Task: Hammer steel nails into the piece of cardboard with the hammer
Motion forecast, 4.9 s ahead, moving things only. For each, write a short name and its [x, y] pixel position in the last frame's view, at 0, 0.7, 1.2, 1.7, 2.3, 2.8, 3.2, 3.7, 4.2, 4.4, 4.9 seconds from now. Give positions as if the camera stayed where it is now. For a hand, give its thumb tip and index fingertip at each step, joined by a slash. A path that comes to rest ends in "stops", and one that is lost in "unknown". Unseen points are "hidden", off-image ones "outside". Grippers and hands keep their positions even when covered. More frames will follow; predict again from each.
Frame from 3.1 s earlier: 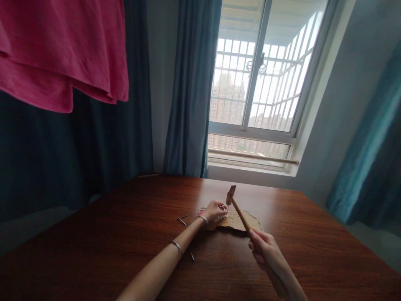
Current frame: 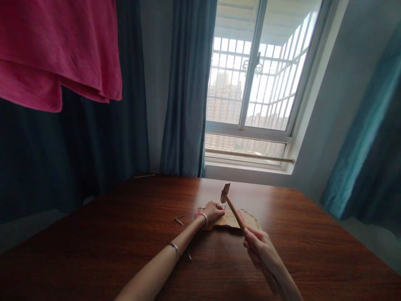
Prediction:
wooden-handled hammer: [239, 221] [239, 221] [240, 221] [241, 219] [242, 219] [262, 222] [268, 227] [269, 230] stops
left hand: [225, 213]/[223, 214] [225, 213]/[223, 214] [226, 212]/[223, 213] [226, 213]/[224, 213] [224, 212]/[223, 213] [221, 214]/[221, 201] [216, 230]/[216, 208] [214, 230]/[215, 205] [200, 209]/[200, 208] [187, 211]/[189, 211] [185, 242]/[188, 241]
right hand: [246, 229]/[240, 229] [246, 231]/[241, 234] [247, 230]/[240, 230] [248, 229]/[243, 233] [249, 228]/[243, 229] [260, 227]/[260, 222] [268, 235]/[267, 233] [270, 237]/[273, 241] [271, 239]/[276, 243] [271, 239]/[276, 243] [271, 238]/[280, 240]

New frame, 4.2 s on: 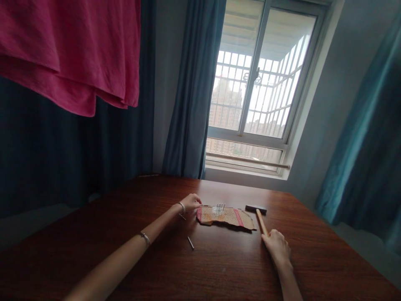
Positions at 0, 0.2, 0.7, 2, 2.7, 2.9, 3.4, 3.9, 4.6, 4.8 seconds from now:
steel nail: [190, 242] [190, 242] [190, 242] [220, 222] [228, 204] [226, 205] stops
left hand: [201, 206]/[201, 205] [189, 207]/[191, 207] [188, 233]/[191, 232] [218, 227]/[217, 229] [222, 203]/[220, 196] [225, 205]/[224, 200] [226, 206]/[225, 206] stops
right hand: [265, 234]/[269, 238] [265, 234]/[269, 238] [264, 233]/[272, 235] [225, 224]/[222, 225] [229, 203]/[228, 205] [228, 203]/[226, 204] [228, 205]/[225, 206] stops

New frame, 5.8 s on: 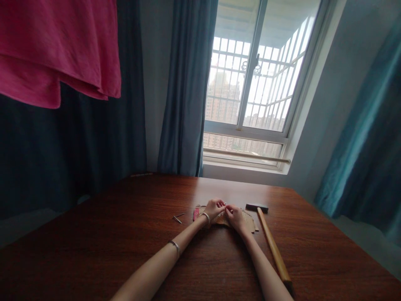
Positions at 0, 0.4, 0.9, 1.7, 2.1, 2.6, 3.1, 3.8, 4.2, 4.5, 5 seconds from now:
wooden-handled hammer: [266, 229] [266, 229] [266, 229] [258, 221] [244, 219] [243, 218] [241, 219] [241, 219] [242, 217] [242, 216] [241, 220]
right hand: [226, 208]/[223, 209] [226, 208]/[223, 209] [269, 231]/[272, 235] [264, 233]/[265, 242] [252, 229]/[251, 238] stops

